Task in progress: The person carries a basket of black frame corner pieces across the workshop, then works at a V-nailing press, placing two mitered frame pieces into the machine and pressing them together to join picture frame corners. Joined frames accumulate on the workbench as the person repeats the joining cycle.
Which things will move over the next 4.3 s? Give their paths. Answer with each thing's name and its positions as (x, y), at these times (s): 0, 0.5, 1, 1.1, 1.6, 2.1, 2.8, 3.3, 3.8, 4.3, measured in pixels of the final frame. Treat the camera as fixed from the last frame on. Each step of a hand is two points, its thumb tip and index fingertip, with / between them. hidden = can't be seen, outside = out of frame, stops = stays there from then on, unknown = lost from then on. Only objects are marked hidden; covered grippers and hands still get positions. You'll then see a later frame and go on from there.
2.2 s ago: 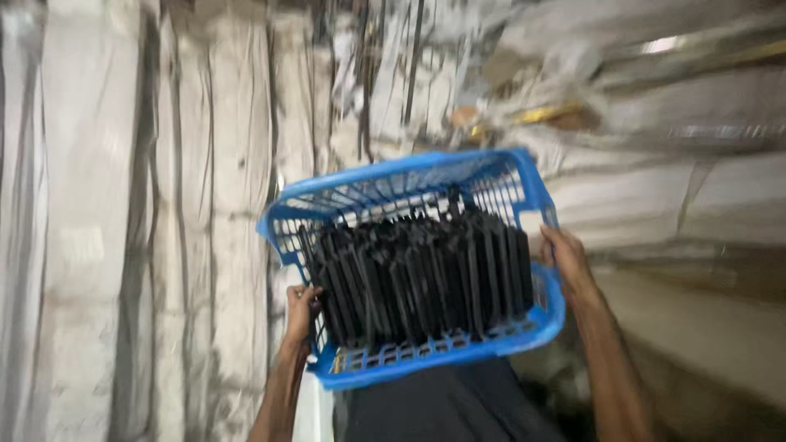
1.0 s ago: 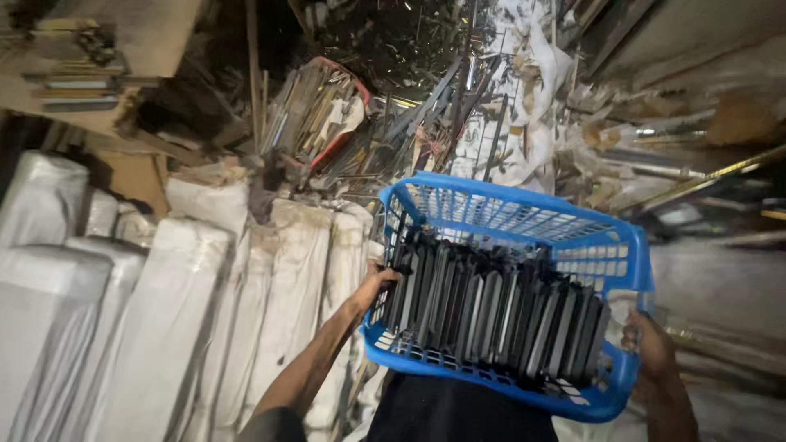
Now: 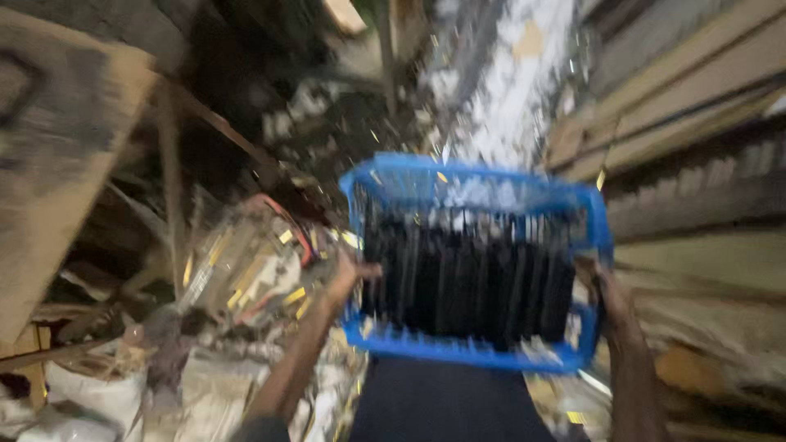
blue plastic basket: (473, 263) (506, 165) (539, 57) (541, 41) outside outside outside outside outside outside
left hand: (377, 266)/(359, 247) (424, 168)/(403, 165) (453, 72)/(428, 69) (456, 60)/(432, 59) outside outside outside outside outside outside
right hand: (594, 265)/(592, 279) (624, 151)/(620, 162) (671, 21)/(661, 36) (673, 6)/(663, 21) outside outside outside outside outside outside

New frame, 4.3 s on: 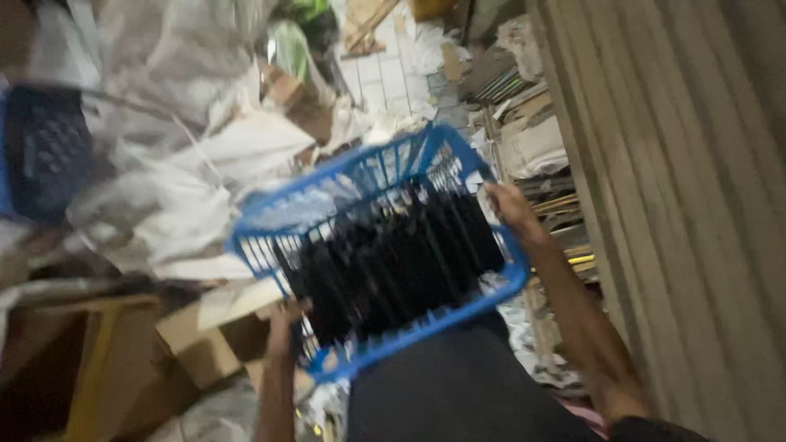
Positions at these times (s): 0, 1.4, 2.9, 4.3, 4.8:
blue plastic basket: (381, 252) outside outside outside outside
left hand: (305, 307)/(302, 296) (245, 2)/(237, 8) outside outside outside
right hand: (484, 179)/(481, 193) outside outside outside outside

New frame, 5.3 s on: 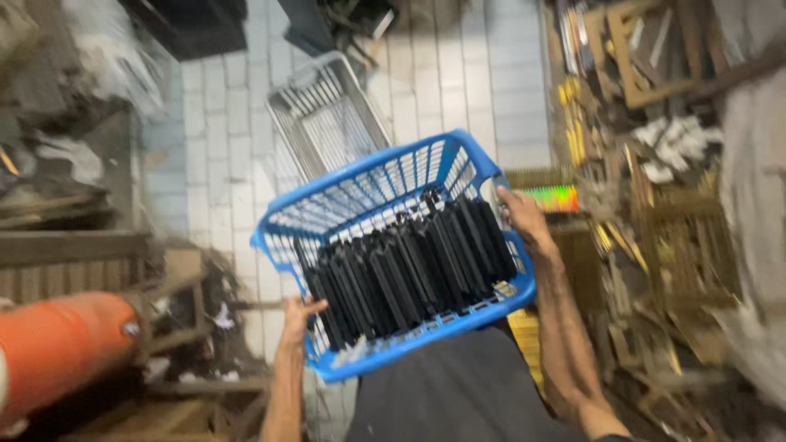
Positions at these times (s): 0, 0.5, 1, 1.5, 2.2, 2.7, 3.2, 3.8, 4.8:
blue plastic basket: (397, 255) (364, 194) (289, 165) (250, 189) (239, 93) (233, 69) (235, 113) (319, 136) (323, 145)
left hand: (327, 301)/(317, 292) (303, 249)/(288, 244) (235, 212)/(228, 215) (218, 242)/(211, 250) (170, 128)/(159, 128) (149, 77)/(146, 73) (164, 99)/(158, 87) (270, 106)/(274, 104) (274, 118)/(274, 118)
right hand: (499, 188)/(499, 205) (448, 95)/(452, 116) (352, 65)/(368, 86) (269, 66)/(286, 83) (312, 5)/(320, 30) (330, 29)/(328, 48) (327, 117)/(321, 130) (376, 153)/(374, 164) (367, 163)/(369, 171)

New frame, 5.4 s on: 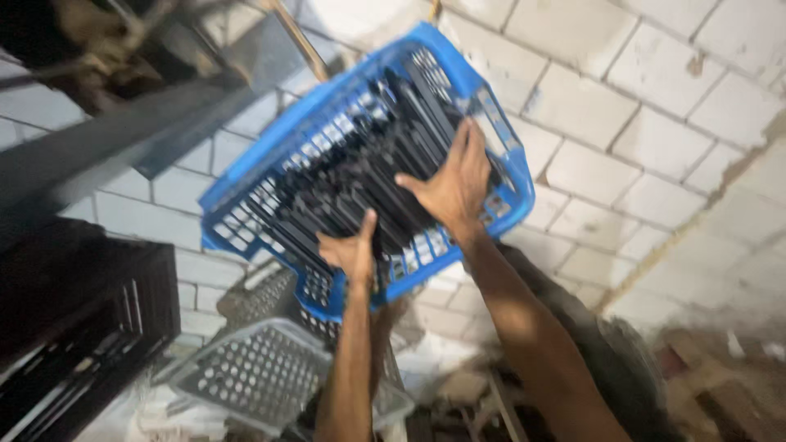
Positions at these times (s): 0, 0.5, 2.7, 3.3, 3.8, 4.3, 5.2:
bundle of black frame pieces: (399, 190) (384, 238) hidden hidden hidden hidden hidden
left hand: (374, 218)/(317, 236) (366, 223)/(349, 212) outside outside outside unknown
right hand: (398, 182)/(472, 119) (372, 233)/(420, 167) unknown

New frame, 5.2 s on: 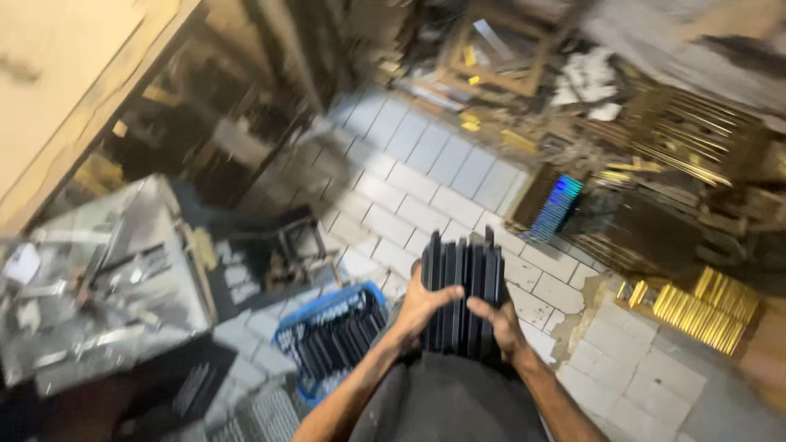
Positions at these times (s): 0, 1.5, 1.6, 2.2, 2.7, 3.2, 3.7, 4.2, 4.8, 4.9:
bundle of black frame pieces: (462, 292) (80, 106) (43, 91) (49, 91) (53, 81) stops
black mitered frame piece: hidden hidden hidden hidden hidden (161, 209) (205, 257) (184, 291) (140, 311) (141, 309)
black mitered frame piece: hidden hidden hidden hidden hidden (81, 154) (161, 242) (105, 255) (121, 257) (121, 257)
left hand: (458, 292)/(440, 262) (80, 108)/(103, 120) (52, 95)/(72, 111) (54, 75)/(24, 117) (65, 115)/(61, 116) (170, 198)/(178, 218) (225, 252)/(199, 264) (220, 294)/(197, 302) (156, 305)/(149, 313) (158, 308)/(151, 316)
right hand: (471, 303)/(473, 276) (117, 110)/(134, 110) (83, 101)/(102, 99) (117, 76)/(111, 56) (110, 25)/outside (122, 117)/(118, 120) (163, 229)/(176, 231) (128, 228)/(113, 221) (149, 236)/(142, 228) (147, 240)/(141, 229)

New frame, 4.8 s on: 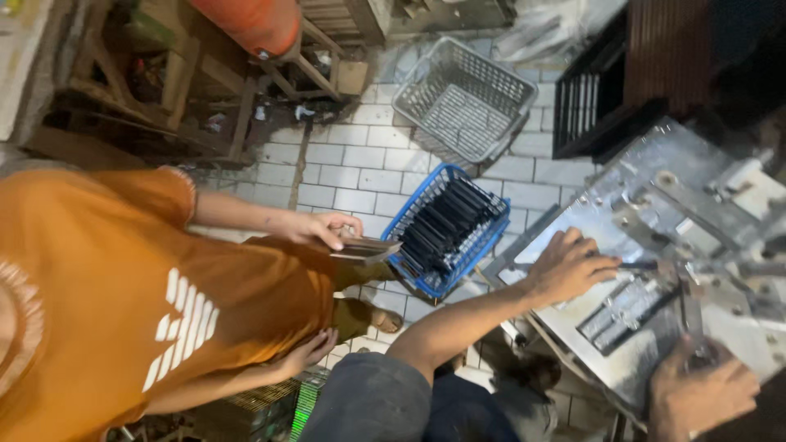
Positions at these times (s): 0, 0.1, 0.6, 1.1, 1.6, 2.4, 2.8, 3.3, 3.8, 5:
black mitered frame piece: (629, 266) (630, 267) (632, 267) (617, 278) (617, 279) (612, 281) (610, 283) (607, 281) (594, 288) (598, 256)
black mitered frame piece: (694, 325) (694, 326) (700, 325) (702, 343) (709, 343) (702, 340) (702, 340) (702, 340) hidden (711, 366)
left hand: (612, 279)/(617, 265) (609, 274)/(614, 261) (617, 276)/(622, 261) (614, 285)/(618, 273) (616, 287)/(617, 272) (607, 291)/(610, 276) (609, 293)/(611, 278) (602, 292)/(606, 279) (595, 293)/(600, 281) (587, 266)/(593, 253)
right hand: (685, 349)/(704, 357) (683, 345)/(705, 354) (688, 334)/(714, 349) (681, 349)/(700, 359) (687, 358)/(707, 365) (692, 221)/(719, 210) (717, 204)/(742, 203) (693, 245)/(710, 239) unknown

